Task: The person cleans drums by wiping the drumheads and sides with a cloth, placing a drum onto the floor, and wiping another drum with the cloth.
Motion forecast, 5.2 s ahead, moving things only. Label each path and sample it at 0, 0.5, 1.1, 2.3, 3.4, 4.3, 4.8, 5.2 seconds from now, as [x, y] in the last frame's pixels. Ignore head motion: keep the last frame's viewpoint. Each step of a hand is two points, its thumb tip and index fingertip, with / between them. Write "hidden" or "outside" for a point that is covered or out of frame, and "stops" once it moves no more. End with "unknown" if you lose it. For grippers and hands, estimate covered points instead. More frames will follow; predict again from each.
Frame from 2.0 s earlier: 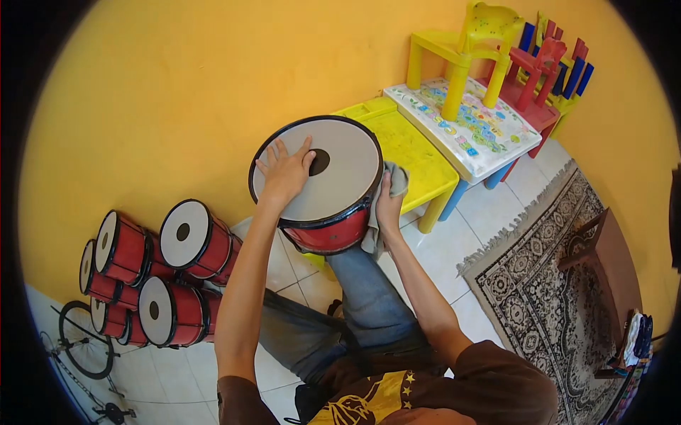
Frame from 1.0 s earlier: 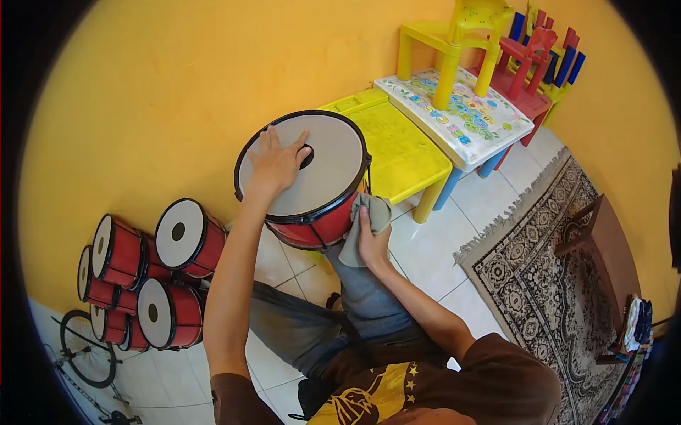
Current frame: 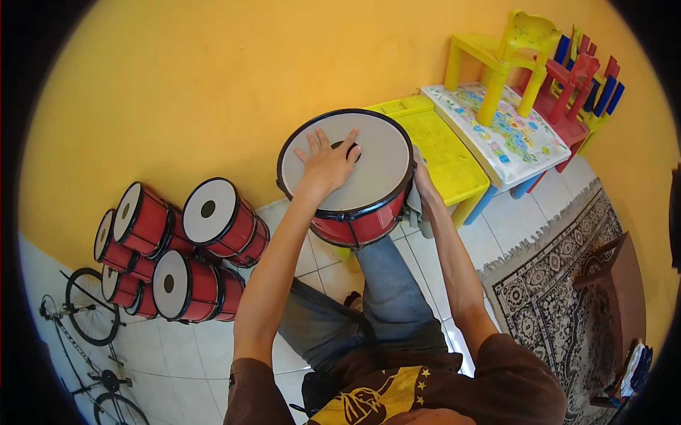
red drum with white head: [347, 175] [354, 172] [356, 174] [237, 355] [272, 406] [281, 395] stops
red drum with white head and black strap: [185, 288] [185, 288] [185, 288] [185, 288] [185, 288] [185, 288] [184, 286] [177, 300]
grey cloth: [417, 197] [421, 168] [426, 173] [224, 303] [328, 309] [325, 310] [328, 308] [329, 306]
left hand: [359, 149]/[352, 131] [355, 150]/[346, 131] [276, 180]/[291, 184] [225, 407]/[231, 396] outside [199, 354]/[205, 355] [180, 303]/[182, 301] [184, 329]/[189, 327]
right hand: [412, 146]/[405, 146] [385, 126]/[395, 123] [389, 129]/[404, 119] [203, 288]/[207, 284] [320, 288]/[329, 276] [319, 302]/[324, 287] [326, 296]/[330, 284] [330, 291]/[335, 281]

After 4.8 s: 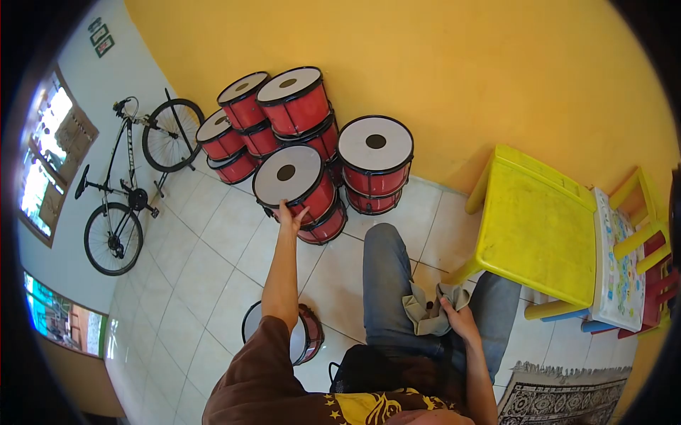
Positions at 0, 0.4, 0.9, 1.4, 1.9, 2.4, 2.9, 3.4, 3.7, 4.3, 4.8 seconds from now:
red drum with white head and black strap: [295, 185] [282, 192] [307, 165] [522, 226] [529, 205] [541, 209] [534, 190] [537, 197] [527, 196] [535, 201] [550, 215]
grey cloth: [431, 308] [433, 307] [485, 280] [545, 310] [543, 243] [554, 232] [597, 256] [550, 257] [529, 270] [525, 276] [540, 280]
left hand: [284, 197]/[285, 196] [272, 222]/[276, 223] [288, 237]/[290, 216] [435, 239]/[457, 227] [467, 215]/[483, 224] [506, 175]/[494, 148] [535, 138]/[516, 126] [526, 136]/[510, 133] [518, 138]/[502, 140] [522, 139]/[507, 141] [547, 151]/[534, 150]
right hand: [442, 299]/[447, 289] [449, 297]/[452, 290] [514, 276]/[510, 263] [527, 300]/[556, 291] [531, 241]/[542, 237] [540, 229]/[560, 217] [602, 250]/[602, 238] [538, 251]/[541, 240] [514, 259]/[518, 253] [516, 268]/[514, 262] [532, 276]/[531, 268]

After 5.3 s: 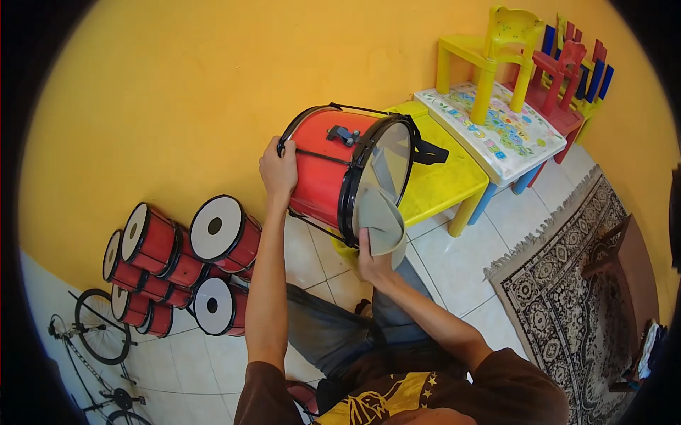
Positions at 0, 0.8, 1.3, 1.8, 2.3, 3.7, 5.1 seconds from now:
red drum with white head and black strap: [347, 173] [344, 178] [343, 179] [343, 180] [342, 181] [335, 190] [376, 169]
grey cloth: [381, 221] [393, 205] [398, 211] [395, 209] [385, 210] [407, 187] [400, 172]
left hand: [289, 139]/[287, 145] [280, 154]/[279, 159] [279, 154]/[278, 158] [279, 156]/[279, 160] [277, 158]/[277, 162] [263, 181]/[268, 177] [300, 203]/[297, 190]
right hand: [359, 231]/[358, 222] [375, 206]/[375, 197] [374, 208]/[378, 199] [375, 211]/[375, 202] [365, 213]/[366, 199] [391, 181]/[396, 175] [336, 181]/[335, 149]

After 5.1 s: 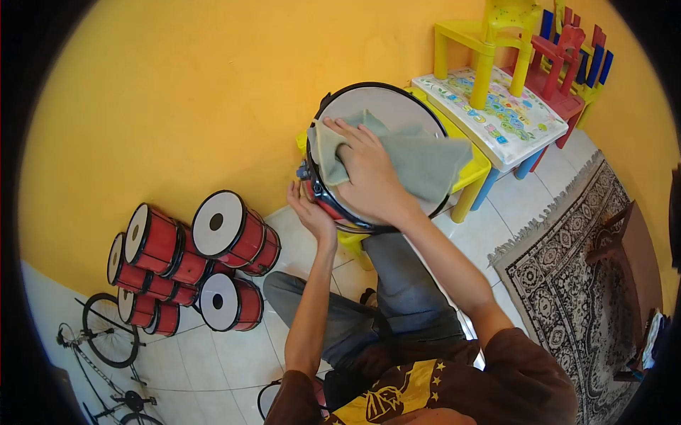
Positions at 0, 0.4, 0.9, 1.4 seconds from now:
red drum with white head and black strap: [375, 157] [376, 169] stops
grey cloth: [399, 159] [380, 150] [364, 141] [361, 127]
left hand: [299, 195]/[296, 182] [306, 190]/[311, 176] [311, 187]/[315, 181] [310, 188]/[313, 184]
right hand: [334, 170]/[331, 138] [325, 182]/[318, 158] [331, 163]/[319, 150] [328, 143]/[342, 134]

